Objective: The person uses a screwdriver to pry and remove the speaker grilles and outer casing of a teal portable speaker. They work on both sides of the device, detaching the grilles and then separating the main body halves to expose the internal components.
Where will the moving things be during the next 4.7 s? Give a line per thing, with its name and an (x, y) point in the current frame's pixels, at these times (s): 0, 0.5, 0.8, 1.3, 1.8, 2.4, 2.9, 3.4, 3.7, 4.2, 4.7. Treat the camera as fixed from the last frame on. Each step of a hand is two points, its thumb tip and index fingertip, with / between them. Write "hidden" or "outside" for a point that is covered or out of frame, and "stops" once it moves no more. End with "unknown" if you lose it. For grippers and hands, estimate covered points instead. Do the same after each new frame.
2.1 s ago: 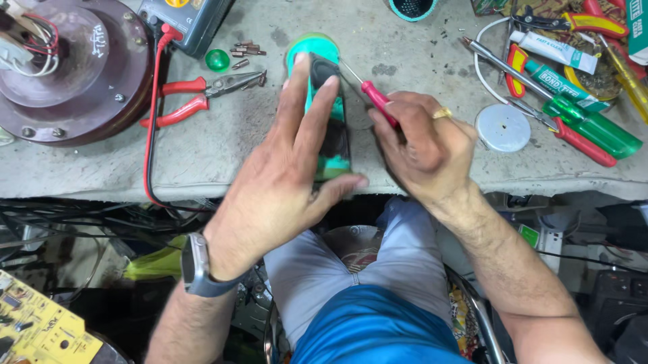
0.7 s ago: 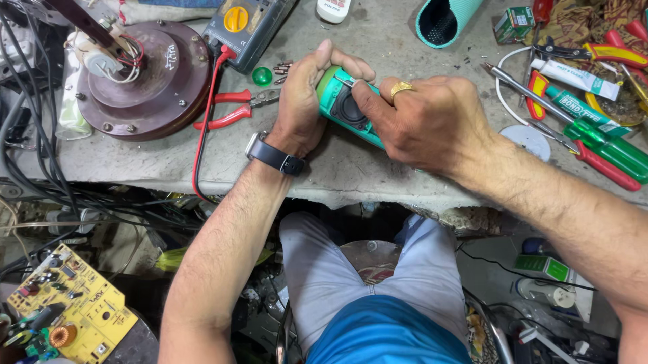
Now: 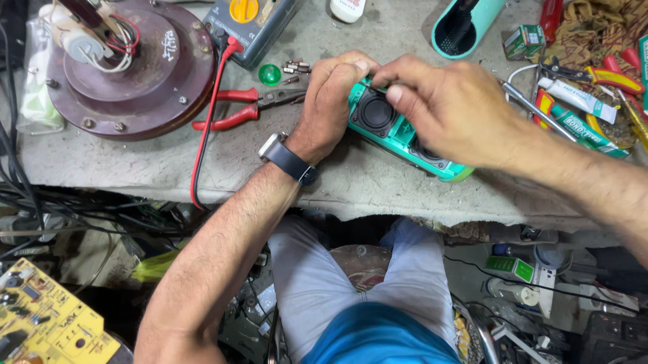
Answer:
teal portable speaker: (405, 129) (406, 141) (410, 137) (408, 145) (414, 143) (411, 152) (411, 143) (408, 155) (410, 153) (406, 141) (409, 141)
small pink-handled screwdriver: (390, 92) (385, 93) (383, 94) (378, 95) hidden hidden (425, 109) (431, 95) (435, 85) (441, 69) (523, 83)
left hand: (358, 64)/(380, 80) (364, 49)/(402, 91) (365, 58)/(395, 91) (361, 48)/(402, 95) (370, 67)/(375, 116) (362, 65)/(383, 111) (378, 81)/(393, 111) (359, 70)/(373, 111) (372, 81)/(367, 117) (360, 64)/(379, 112) (364, 65)/(383, 109)
right hand: (387, 98)/(376, 78) (417, 124)/(391, 99) (398, 104)/(389, 94) (415, 120)/(397, 100) (400, 105)/(387, 99) (413, 117)/(388, 99) (394, 100)/(401, 108) (405, 113)/(380, 98) (398, 116)/(393, 109) (445, 80)/(452, 83) (496, 92)/(499, 84)

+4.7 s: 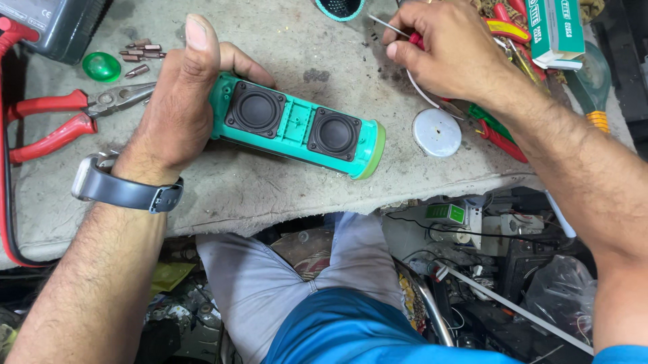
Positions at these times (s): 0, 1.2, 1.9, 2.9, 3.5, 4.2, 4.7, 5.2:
teal portable speaker: (296, 123) (326, 100) (329, 103) (341, 104) (337, 103) (310, 105) (305, 103) (302, 97)
small pink-handled screwdriver: (415, 38) (317, 48) (312, 34) (303, 6) (334, 49) (296, 109) (293, 111) (287, 110)
left hand: (191, 34)/(266, 86) outside outside outside/(293, 14) outside/(312, 21) (273, 2)/(303, 39) stops
right hand: (391, 51)/(393, 42) (281, 65)/(284, 54) (279, 56)/(276, 44) (276, 60)/(286, 52) (315, 73)/(303, 34) (299, 125)/(291, 106) (293, 123)/(284, 106) (282, 122)/(284, 99)

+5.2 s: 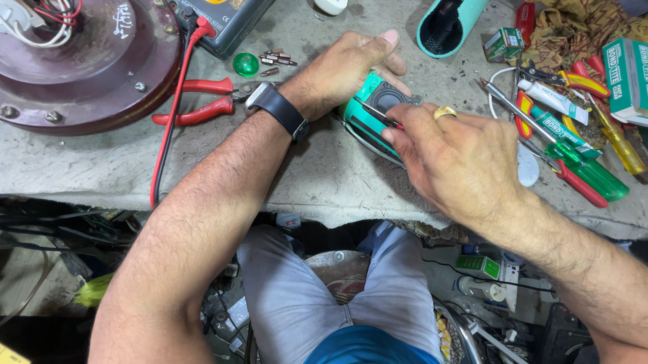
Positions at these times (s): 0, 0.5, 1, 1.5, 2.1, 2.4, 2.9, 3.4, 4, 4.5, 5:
teal portable speaker: (390, 121) (392, 122) (391, 125) (397, 132) (390, 126) (387, 125) (382, 120) (374, 117) (395, 144) (382, 112) (380, 112)
small pink-handled screwdriver: (397, 125) (407, 123) (406, 123) (394, 109) (412, 115) (392, 115) (404, 126) (399, 123) (378, 109) hidden hidden
left hand: (393, 35)/(401, 70) (391, 34)/(402, 66) (387, 32)/(401, 65) (387, 29)/(400, 67) (382, 22)/(399, 63) (382, 20)/(399, 60) (373, 20)/(399, 61) (365, 15)/(394, 56) (368, 20)/(397, 69) (367, 27)/(397, 73) (365, 24)/(400, 73)
right hand: (389, 135)/(396, 115) (390, 131)/(408, 117) (384, 127)/(413, 115) (392, 118)/(414, 106) (401, 129)/(426, 103) (395, 131)/(421, 113) (386, 139)/(423, 117) (383, 141)/(416, 122) (378, 103)/(384, 112) (393, 134)/(376, 111) (392, 138)/(374, 113)

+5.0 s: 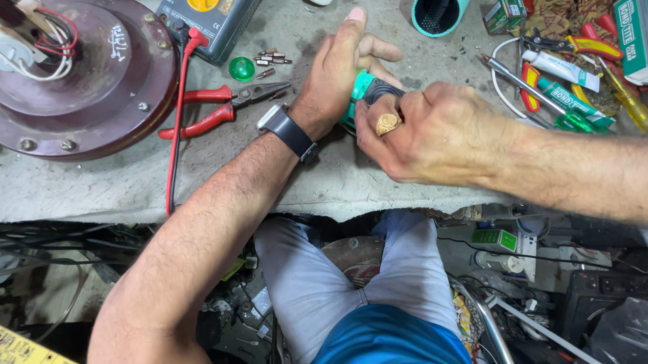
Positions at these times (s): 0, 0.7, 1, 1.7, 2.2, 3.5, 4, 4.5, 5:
teal portable speaker: (380, 99) (377, 125) (392, 140) (395, 118) (407, 140) (412, 117) (425, 123) stops
small pink-handled screwdriver: hidden hidden (375, 113) (524, 172) (441, 103) (577, 60) (471, 55) (516, 50) (501, 76)
left hand: (356, 11)/(397, 56) (355, 32)/(386, 58) (354, 35)/(381, 61) (358, 142)/(359, 28) (428, 206)/(382, 158) (393, 11)/(401, 51) (399, 19)/(413, 50) (401, 8)/(410, 36) (401, 23)/(385, 58)
right hand: (393, 126)/(372, 104) (389, 131)/(368, 111) (382, 113)/(369, 108) (482, 161)/(504, 134) (442, 68)/(436, 44) (541, 58)/(538, 64) (460, 69)/(460, 58) (477, 68)/(479, 66) (469, 98)/(466, 88)

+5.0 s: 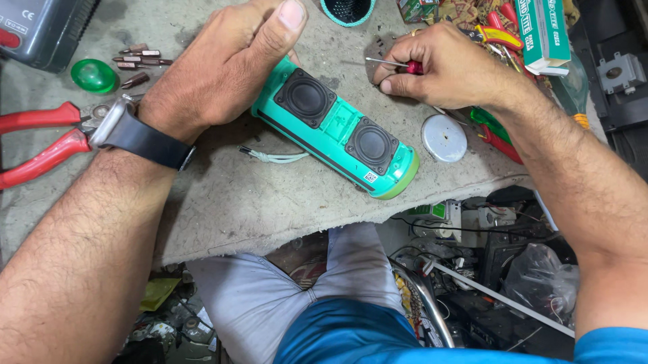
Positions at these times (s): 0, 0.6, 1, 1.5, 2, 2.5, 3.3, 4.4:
teal portable speaker: (336, 128) (339, 123) (338, 119) (356, 118) (358, 110) (359, 111) (345, 110) (339, 113)
small pink-handled screwdriver: (413, 67) (397, 71) (371, 57) (329, 43) (332, 25) outside (377, 70) (340, 101)
left hand: (292, 12)/(286, 51) outside/(287, 14) outside/(289, 13) outside/(284, 31) outside/(280, 20) outside/(278, 19) outside/(283, 31) outside/(287, 26)
right hand: (385, 90)/(381, 79) (377, 84)/(375, 72) (328, 74)/(332, 64) (293, 71)/(289, 51) (292, 63)/(291, 48) (288, 62)/(296, 43) (364, 93)/(362, 45) (342, 114)/(340, 86)

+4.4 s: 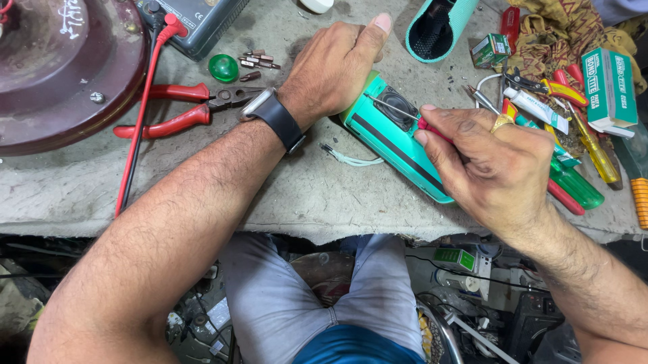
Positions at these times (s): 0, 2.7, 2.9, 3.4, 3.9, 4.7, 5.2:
teal portable speaker: (407, 140) hidden (421, 131) (407, 133) (416, 141) (422, 139) (423, 137)
small pink-handled screwdriver: (424, 124) (332, 156) (329, 155) (416, 103) (455, 75) (432, 79) (428, 74)
right hand: (422, 136)/(429, 111) (342, 160)/(352, 150) (338, 158)/(352, 147) (403, 114)/(402, 111) (419, 79)/(423, 78) (400, 81)/(406, 73) (397, 80)/(404, 72)

